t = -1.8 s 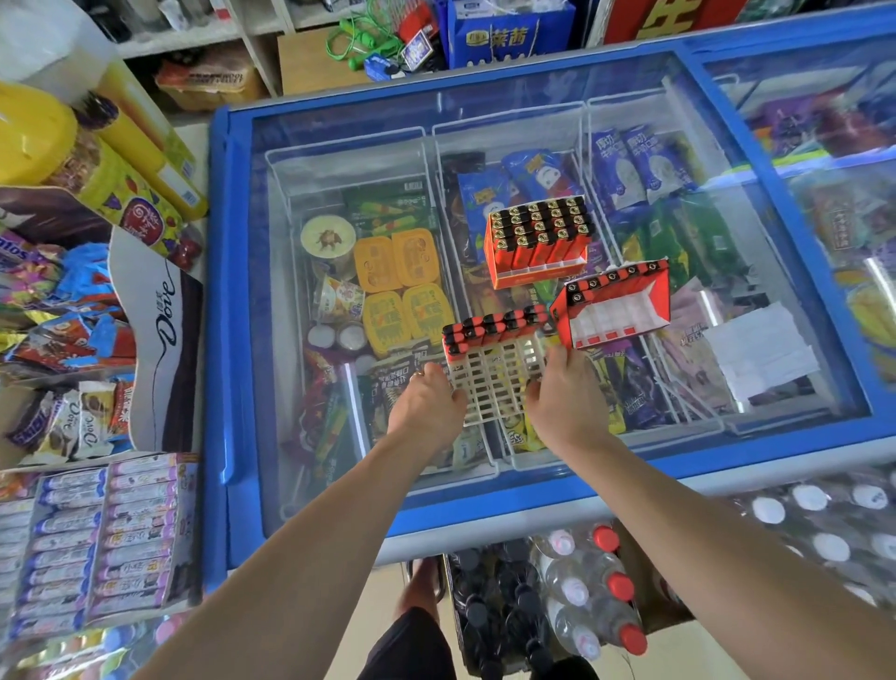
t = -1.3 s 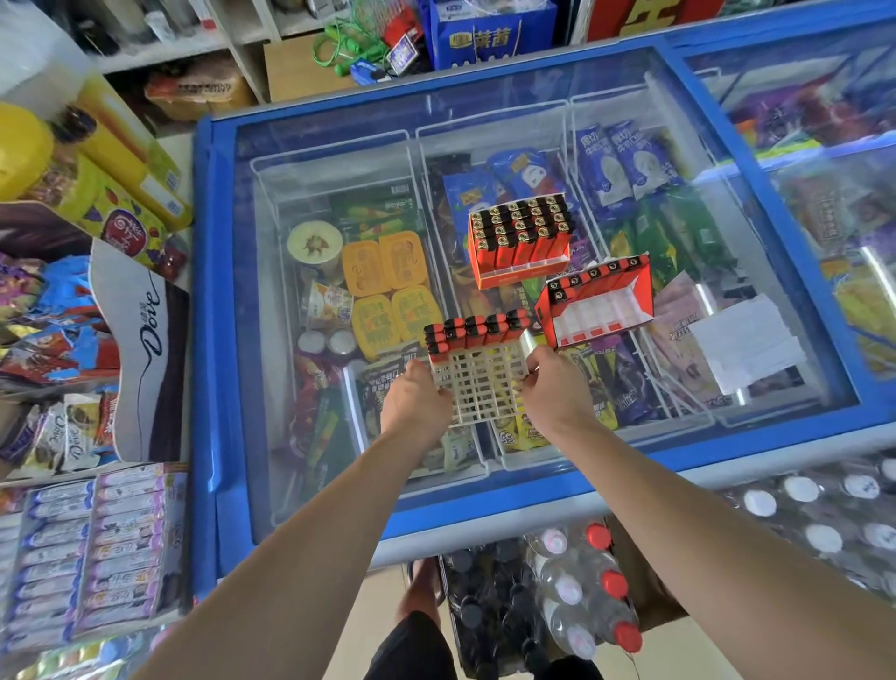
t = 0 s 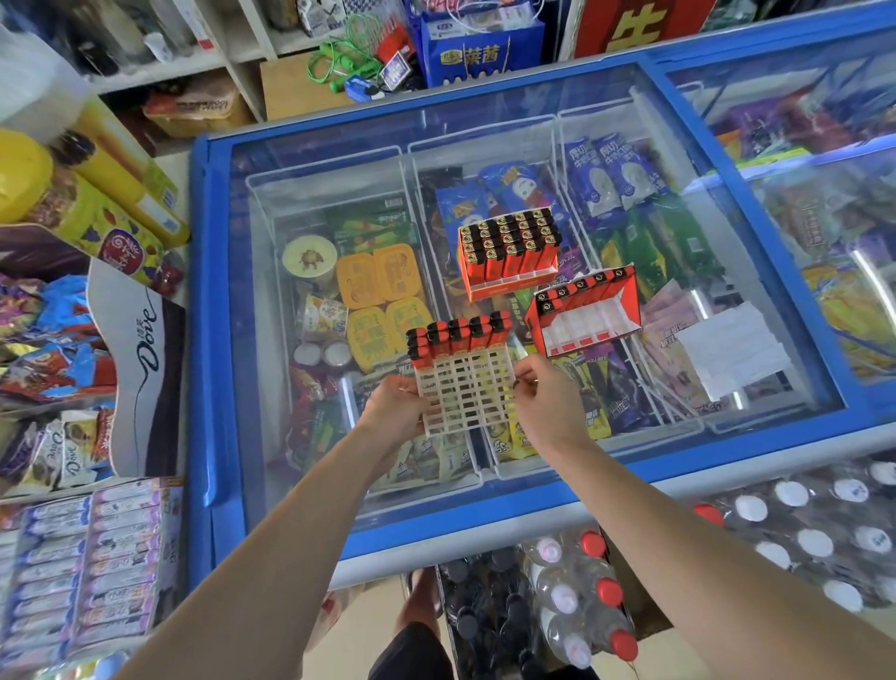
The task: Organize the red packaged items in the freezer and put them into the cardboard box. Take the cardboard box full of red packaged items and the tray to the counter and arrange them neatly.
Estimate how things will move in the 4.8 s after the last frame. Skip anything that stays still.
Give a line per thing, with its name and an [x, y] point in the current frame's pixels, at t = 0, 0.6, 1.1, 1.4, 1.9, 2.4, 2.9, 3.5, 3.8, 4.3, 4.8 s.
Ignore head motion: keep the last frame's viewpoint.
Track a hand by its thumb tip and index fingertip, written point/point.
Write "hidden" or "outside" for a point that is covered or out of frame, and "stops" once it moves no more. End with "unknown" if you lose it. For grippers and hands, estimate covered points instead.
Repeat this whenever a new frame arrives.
white grid tray with red lighters: [462, 374] [470, 360] [460, 353] [458, 352] [442, 355] [394, 361] [293, 568] outside outside outside outside
partly filled red lighter box: [585, 311] [585, 311] [584, 313] [584, 315] [574, 324] [522, 318] [434, 386] [84, 584] outside outside outside
left hand: [428, 407]/[420, 394] [434, 397]/[436, 373] [422, 392]/[424, 367] [419, 387]/[420, 365] [407, 390]/[406, 369] [360, 400]/[367, 375] [290, 592]/[300, 562] outside outside outside outside
right hand: [524, 386]/[511, 378] [532, 373]/[522, 362] [590, 336]/[580, 351] [587, 352]/[588, 335] [590, 364]/[587, 349] [546, 344]/[537, 343] [476, 410]/[462, 400] [144, 599]/[164, 568] outside outside outside

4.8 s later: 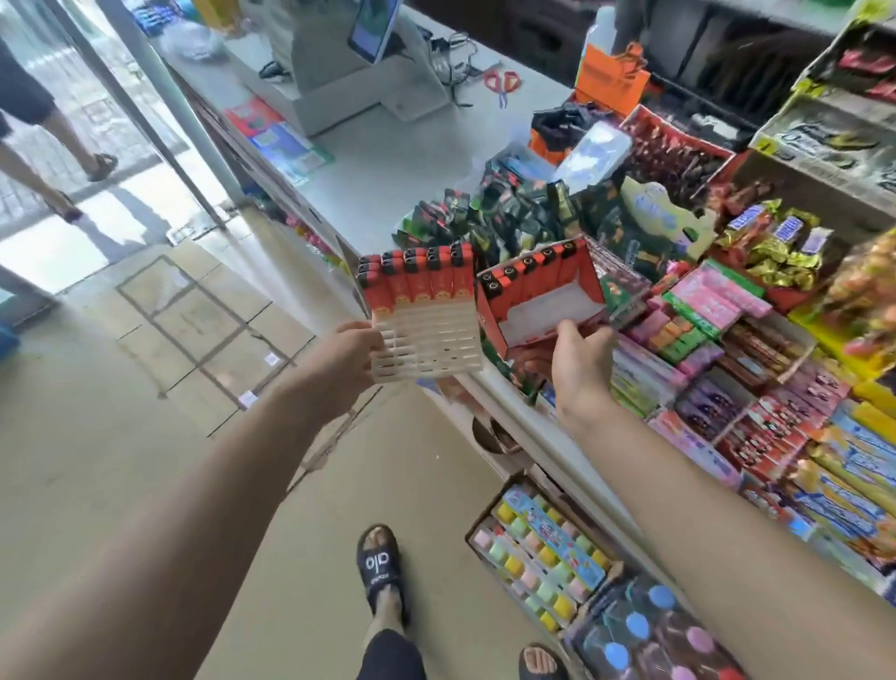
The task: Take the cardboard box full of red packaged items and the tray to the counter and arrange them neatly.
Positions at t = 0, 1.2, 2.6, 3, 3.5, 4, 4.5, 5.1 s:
white grid tray with red lighters: [420, 314] [427, 137] [444, 190] stops
partly filled red lighter box: [540, 297] [508, 133] [526, 142] [524, 141] [540, 100] [614, 99] [665, 89] [701, 52]
left hand: [379, 353]/[390, 339] [393, 157]/[408, 152] [420, 184]/[424, 190] [420, 168]/[422, 162] [489, 115]/[524, 77] [569, 114]/[599, 76] [619, 106]/[644, 76] [657, 71]/[685, 32]
right hand: [568, 328]/[577, 328] [507, 157]/[526, 156] [515, 164]/[526, 164] [512, 163]/[523, 166] [525, 134]/[538, 144] [596, 131]/[607, 147] [664, 101]/[700, 129] [681, 77]/[725, 76]

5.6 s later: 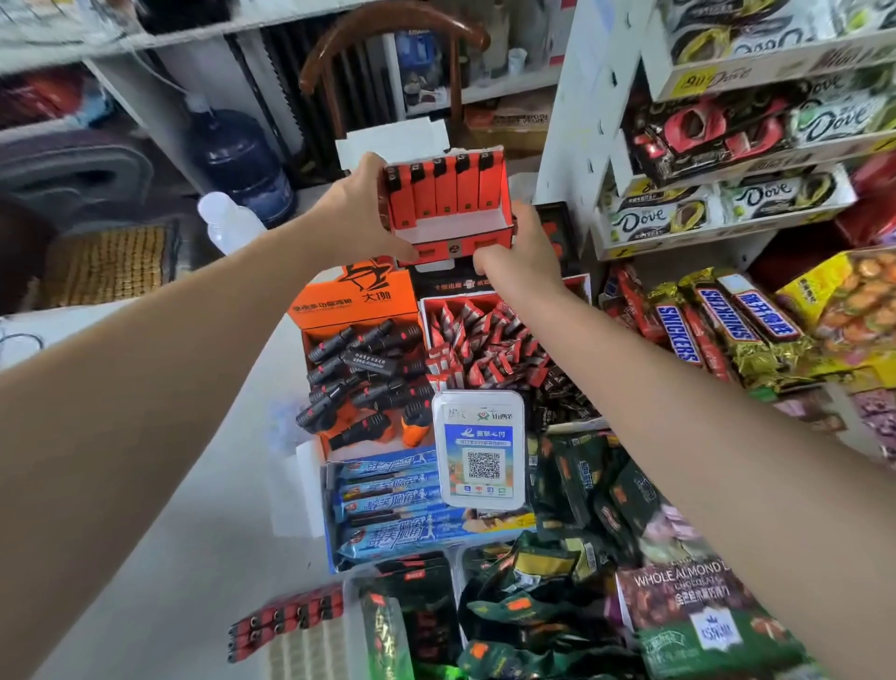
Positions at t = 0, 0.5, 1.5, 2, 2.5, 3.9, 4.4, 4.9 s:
partly filled red lighter box: [448, 206] [413, 220] [401, 224] [409, 221] [409, 221] hidden hidden hidden
left hand: [419, 260]/[390, 186] [386, 252]/[366, 202] [351, 229]/[350, 204] [383, 253]/[388, 222] [567, 536]/[548, 491] outside outside outside
right hand: [481, 262]/[497, 206] [454, 279]/[462, 224] [449, 296]/[460, 247] [483, 312]/[492, 267] [623, 539]/[649, 499] outside outside outside

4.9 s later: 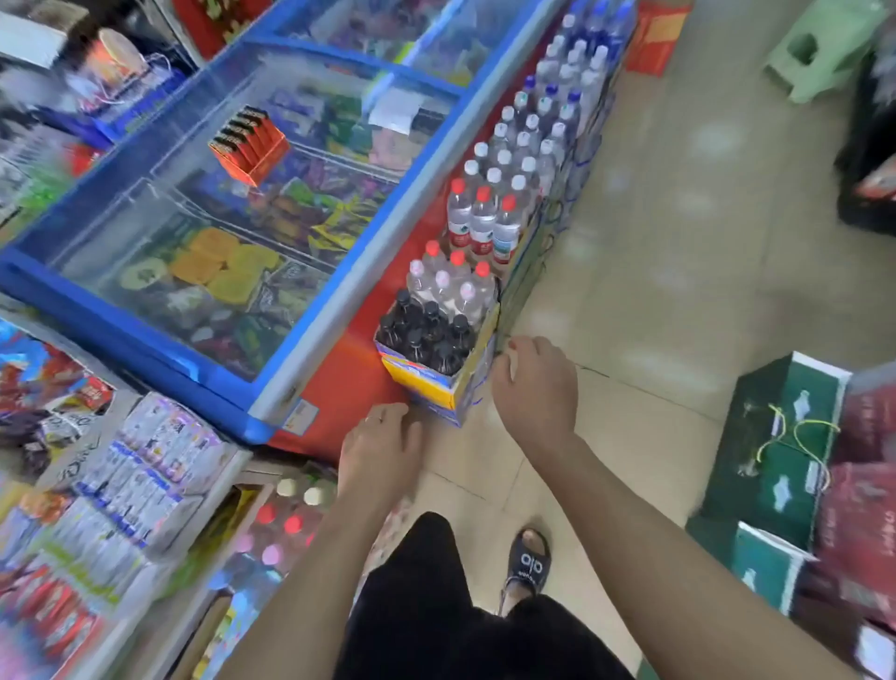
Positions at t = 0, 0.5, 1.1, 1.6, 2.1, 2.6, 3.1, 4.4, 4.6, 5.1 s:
full red box of gold-topped lighters: [249, 146] [249, 146] [249, 146] [249, 146] [252, 144] [262, 170] [208, 193] [54, 537] outside outside
left hand: [410, 426]/[402, 409] [347, 249]/[337, 249] [282, 199]/[270, 203] [279, 184]/[226, 185] [263, 173]/[228, 161] [274, 199]/[241, 186] [224, 222]/[180, 208] [140, 570]/[8, 614] outside outside
right hand: [512, 357]/[516, 360] [448, 246]/[456, 247] [328, 149]/[334, 149] [294, 155]/[280, 125] [292, 152]/[250, 125] [299, 176]/[270, 150] [253, 196]/[214, 169] [128, 483]/[28, 491] [71, 626]/outside outside

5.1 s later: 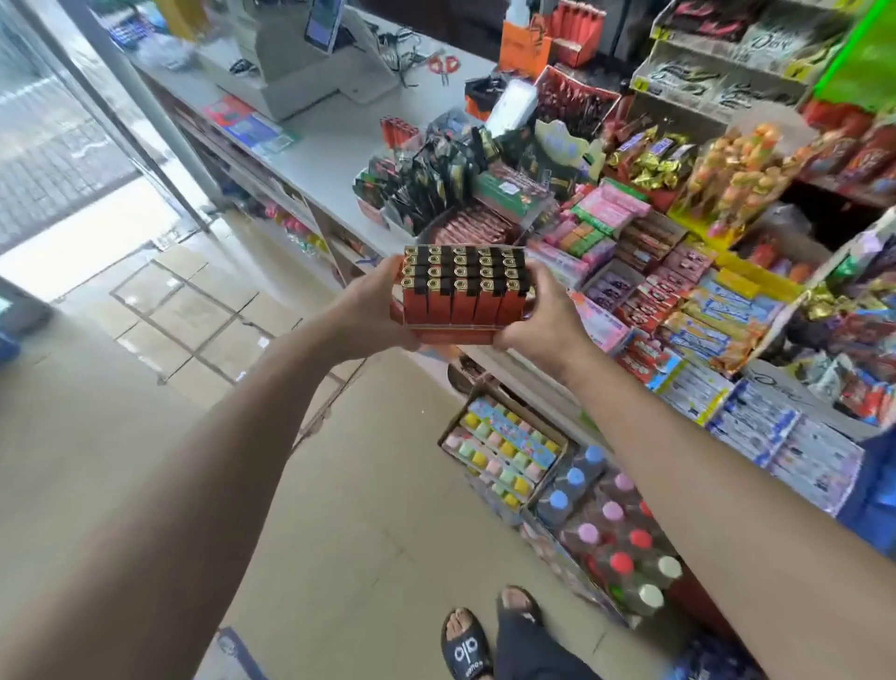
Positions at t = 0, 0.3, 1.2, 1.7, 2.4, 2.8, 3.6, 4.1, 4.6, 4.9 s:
full red box of gold-topped lighters: [462, 293] [446, 220] [484, 95] [521, 59] [588, 52] [609, 50] stops
left hand: [413, 346]/[416, 270] [399, 266]/[408, 207] [443, 116]/[463, 77] [477, 74]/[500, 38] [546, 68]/[568, 28] [567, 63]/[593, 25] [574, 67]/[595, 29] [577, 68]/[607, 23] [577, 63]/[611, 23] [577, 56]/[613, 22]
right hand: [496, 343]/[505, 275] [470, 264]/[485, 208] [481, 122]/[530, 86] [510, 91]/[571, 57] [580, 81]/[632, 49] [599, 80]/[648, 50] [614, 83]/[652, 50] [617, 82]/[650, 35] [617, 80]/[651, 24] [621, 79]/[648, 28]

